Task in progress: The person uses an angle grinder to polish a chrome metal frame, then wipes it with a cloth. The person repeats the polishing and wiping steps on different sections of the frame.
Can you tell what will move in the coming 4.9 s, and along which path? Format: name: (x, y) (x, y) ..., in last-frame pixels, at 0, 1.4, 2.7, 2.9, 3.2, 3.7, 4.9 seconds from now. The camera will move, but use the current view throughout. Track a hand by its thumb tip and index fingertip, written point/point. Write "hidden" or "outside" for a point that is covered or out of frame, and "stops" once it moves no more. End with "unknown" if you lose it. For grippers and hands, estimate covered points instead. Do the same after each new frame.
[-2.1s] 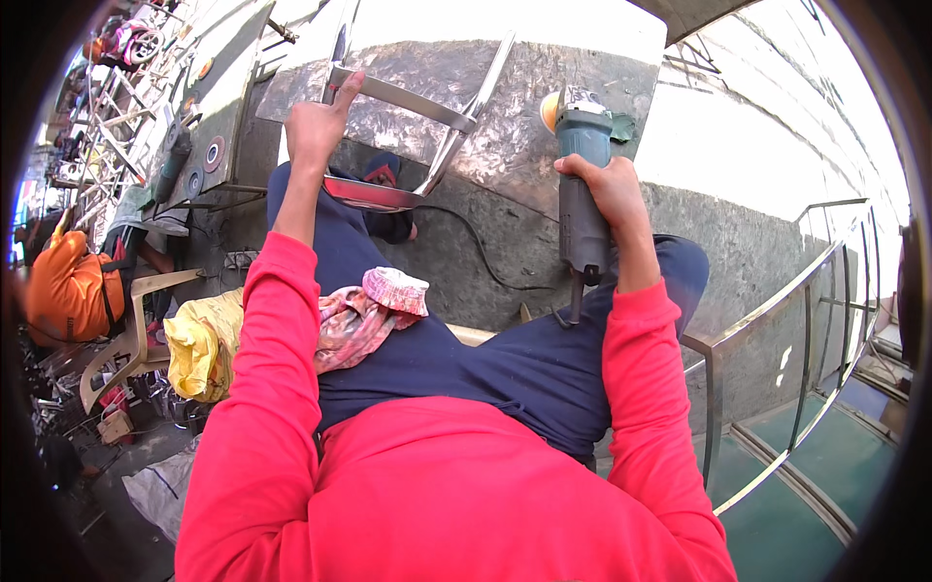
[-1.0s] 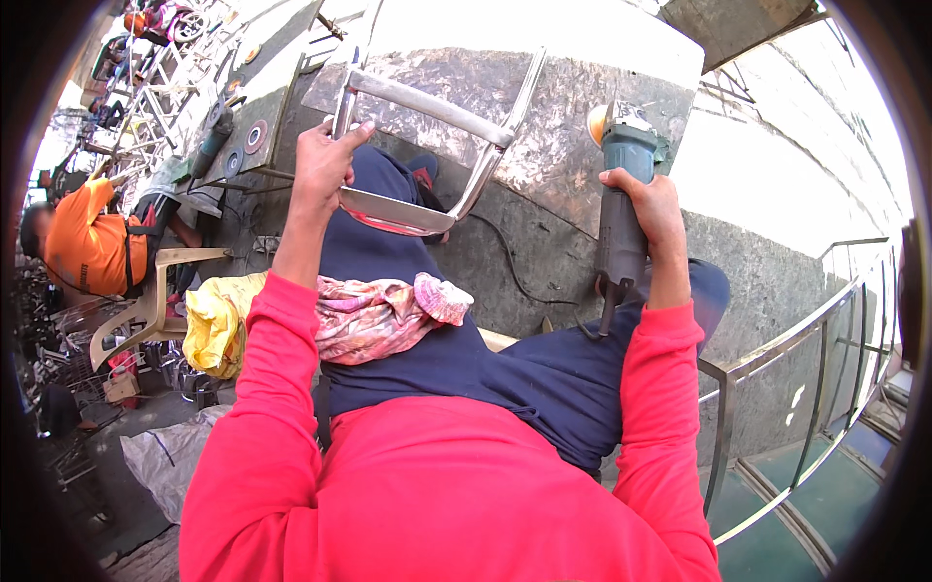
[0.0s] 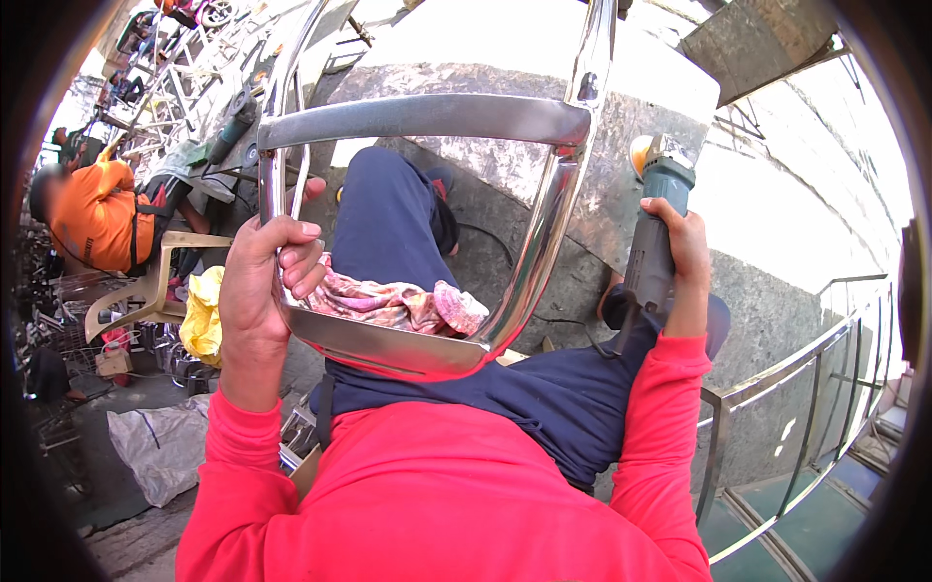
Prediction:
chrome metal frame: (425, 119) (422, 114) (446, 127) (448, 129) (449, 131) (461, 136) (459, 134)
teal and grey angle grinder: (657, 226) (647, 231) (545, 215) (540, 215) (516, 217) (549, 234) (560, 217)
left hand: (308, 224)/(324, 187) (323, 231)/(345, 197) (402, 174)/(393, 179) (410, 175)/(401, 183) (416, 177)/(407, 184) (412, 180)/(407, 184) (408, 179)/(400, 179)
right hand: (648, 200)/(650, 217) (634, 206)/(642, 227) (528, 190)/(533, 209) (524, 190)/(530, 208) (496, 197)/(512, 216) (529, 211)/(539, 228) (549, 189)/(551, 210)

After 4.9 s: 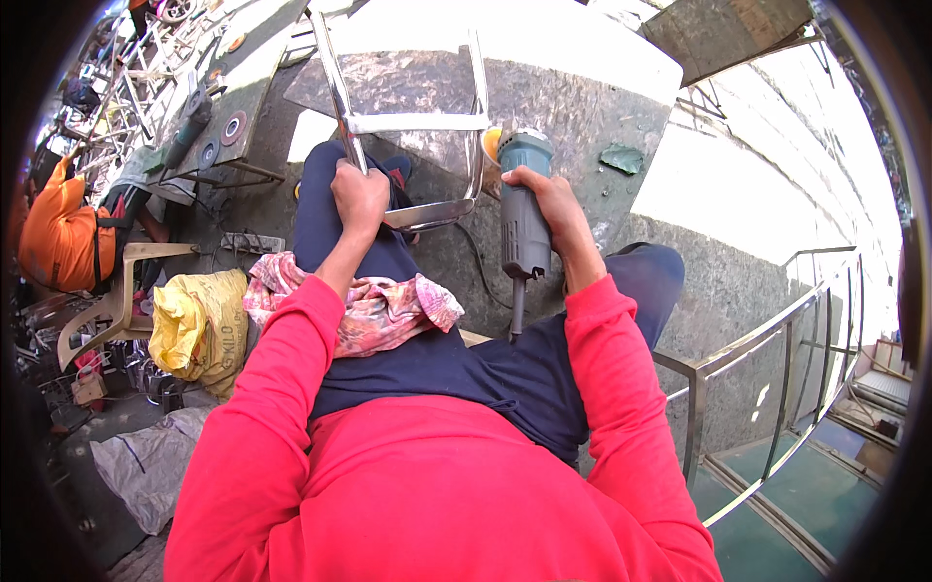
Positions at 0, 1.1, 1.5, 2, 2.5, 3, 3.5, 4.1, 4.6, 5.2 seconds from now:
chrome metal frame: (418, 122) (420, 123) (421, 125) (421, 124) (419, 125) (412, 124) (414, 110) (427, 100) (438, 93) (444, 88)
left hand: (367, 170)/(360, 171) (371, 171)/(362, 174) (374, 174)/(363, 177) (379, 174)/(363, 177) (369, 176)/(359, 179) (362, 174)/(361, 180) (343, 130)/(344, 132) (373, 90)/(360, 94) (370, 79)/(379, 62) (380, 68)/(382, 57)
right hand: (512, 173)/(514, 195) (505, 177)/(512, 195) (504, 180)/(511, 198) (496, 178)/(506, 196) (505, 176)/(520, 195) (497, 181)/(529, 195) (519, 187)/(549, 202) (510, 204)/(543, 192) (510, 198)/(542, 184) (507, 197)/(544, 183)

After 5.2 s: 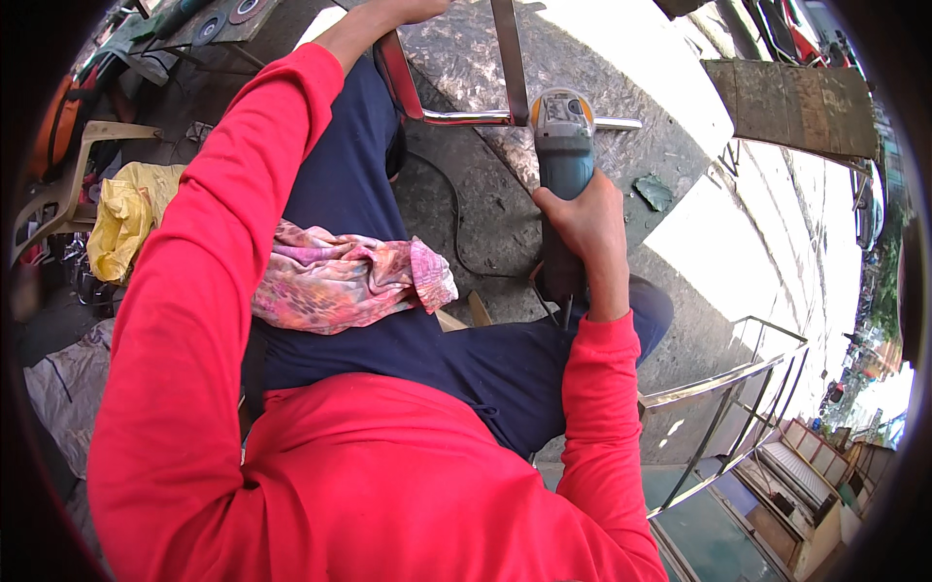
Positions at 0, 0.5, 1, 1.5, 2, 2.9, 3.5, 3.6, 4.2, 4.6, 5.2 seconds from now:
teal and grey angle grinder: (565, 189) (566, 187) (581, 189) (561, 191) (565, 185) (625, 196) (633, 222) (631, 221) (629, 226) stops
left hand: outside outside outside outside outside outside (430, 19)/(425, 13) (431, 22)/(425, 16) (496, 85)/(480, 103) (515, 32)/(483, 36) (546, 26)/(542, 36)
right hand: (542, 192)/(579, 190) (546, 186)/(576, 187) (558, 187)/(586, 191) (537, 190)/(573, 188) (543, 183)/(570, 194) (604, 184)/(622, 199) (619, 212)/(629, 221) (618, 211)/(628, 220) (617, 212)/(623, 219) (616, 213)/(621, 225) (615, 217)/(627, 227)

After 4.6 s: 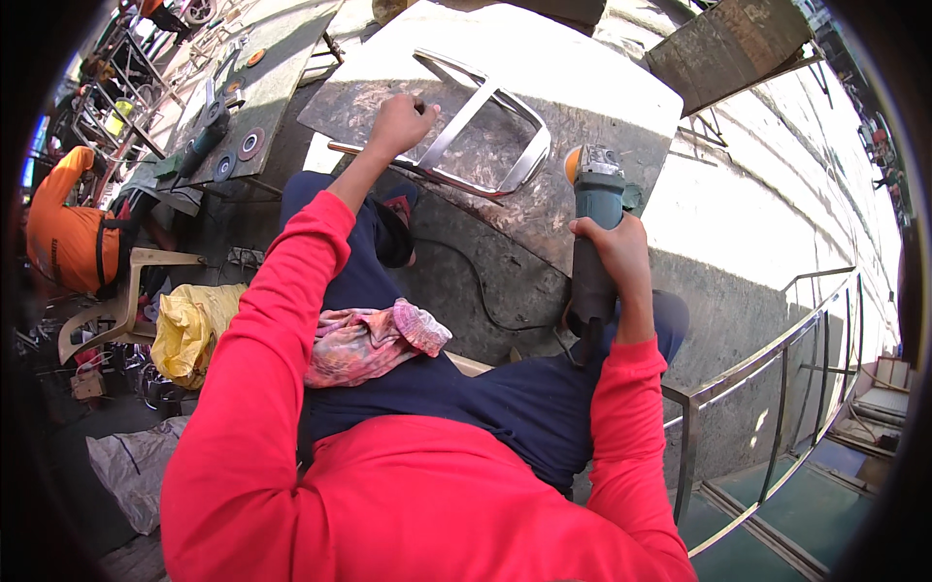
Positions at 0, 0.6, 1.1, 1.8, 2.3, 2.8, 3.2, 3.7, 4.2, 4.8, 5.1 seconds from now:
chrome metal frame: (459, 124) (459, 116) (467, 119) (474, 123) (485, 121) (490, 118) stops
teal and grey angle grinder: (596, 233) (598, 234) (565, 229) (530, 230) (526, 235) (526, 233) (525, 229) stops
left hand: (447, 110)/(428, 123) (475, 92)/(477, 102) (482, 84)/(484, 100) (485, 73)/(489, 92) (498, 69)/(502, 92) (504, 68)/(510, 90) (508, 69)/(512, 91) (506, 68)/(512, 90) (506, 68)/(512, 91) (497, 60)/(505, 90) (504, 65)/(512, 84)
right hand: (576, 223)/(593, 233) (578, 227)/(600, 233) (544, 232)/(571, 229) (508, 236)/(538, 229) (505, 234)/(539, 235) (503, 235)/(539, 238) (501, 230)/(537, 237) stops

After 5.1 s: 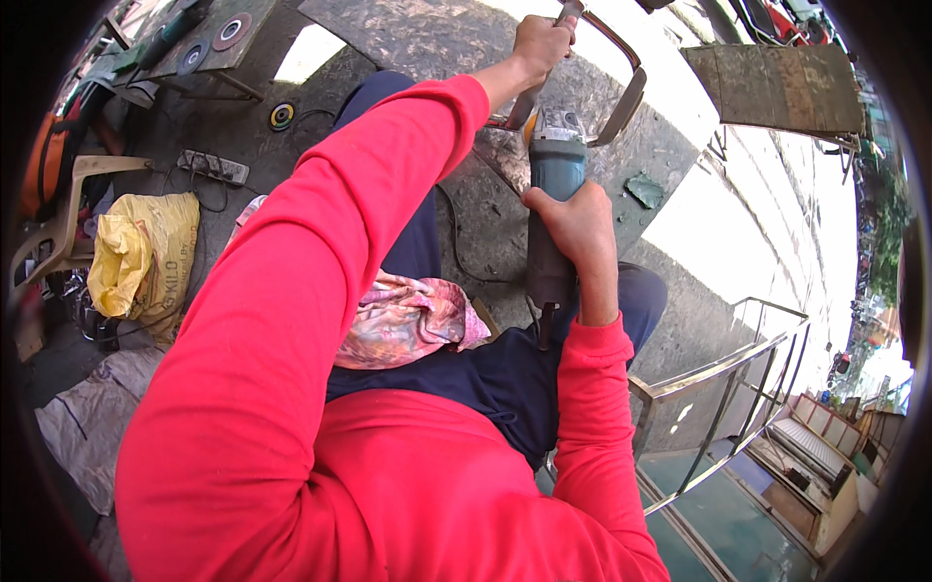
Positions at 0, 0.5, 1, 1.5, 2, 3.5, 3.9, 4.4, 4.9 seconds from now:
teal and grey angle grinder: (555, 201) (554, 197) (557, 188) (576, 199) (556, 198) (558, 192) (555, 196) (576, 205) (575, 195)
left hand: (578, 19)/(578, 42) (576, 3)/(565, 44) (582, 23)/(581, 47) (583, 20)/(579, 51) (585, 28)/(580, 55) (586, 12)/(577, 52) (581, 6)/(573, 48) (580, 25)/(570, 53) (592, 36)/(581, 63)
right hand: (533, 194)/(566, 210) (533, 190)/(562, 208) (531, 178)/(563, 200) (555, 186)/(582, 205) (532, 189)/(561, 210) (534, 182)/(563, 201) (532, 189)/(562, 208) (554, 198)/(578, 214) (556, 184)/(575, 202)

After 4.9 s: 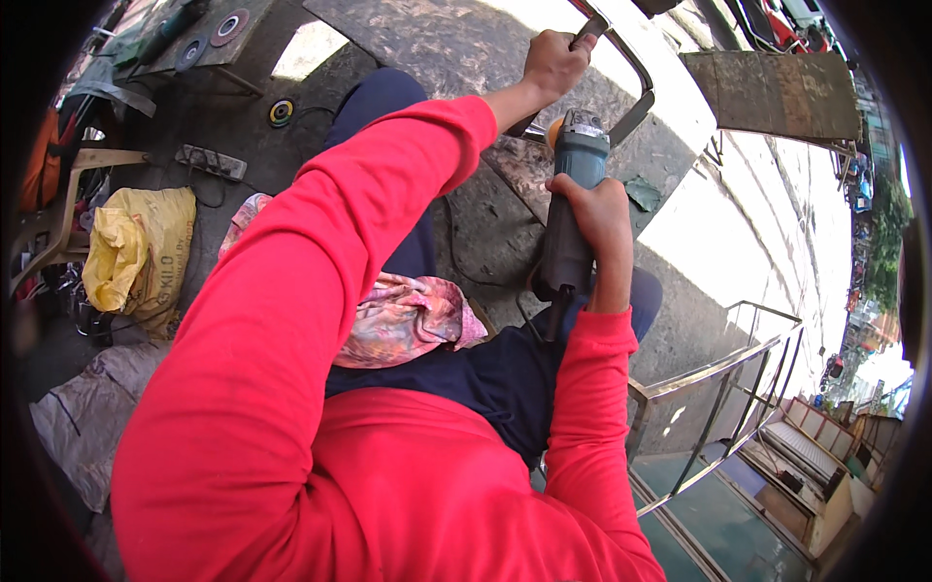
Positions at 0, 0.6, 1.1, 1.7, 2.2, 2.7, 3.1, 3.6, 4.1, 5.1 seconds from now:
chrome metal frame: (558, 76) (558, 78) (558, 77) (549, 65) (545, 64) (541, 63) (531, 55) (525, 56) (531, 59) (547, 70)
teal and grey angle grinder: (574, 196) (568, 191) (568, 189) (557, 194) (555, 194) (551, 189) (615, 239) (649, 264) (636, 257) (581, 213)
left hand: (594, 41)/(582, 66) (596, 41)/(586, 68) (596, 41)/(583, 64) (583, 22)/(579, 46) (578, 16)/(573, 44) (573, 9)/(566, 42) (554, 9)/(552, 35) (550, 18)/(549, 32) (554, 17)/(554, 34) (576, 20)/(579, 43)
right hand: (555, 185)/(573, 204) (548, 175)/(567, 197) (547, 172)/(570, 198) (534, 186)/(561, 204) (532, 186)/(559, 205) (530, 178)/(560, 199) (601, 222)/(612, 235) (642, 243)/(648, 266) (629, 238)/(634, 260) (562, 206)/(583, 213)

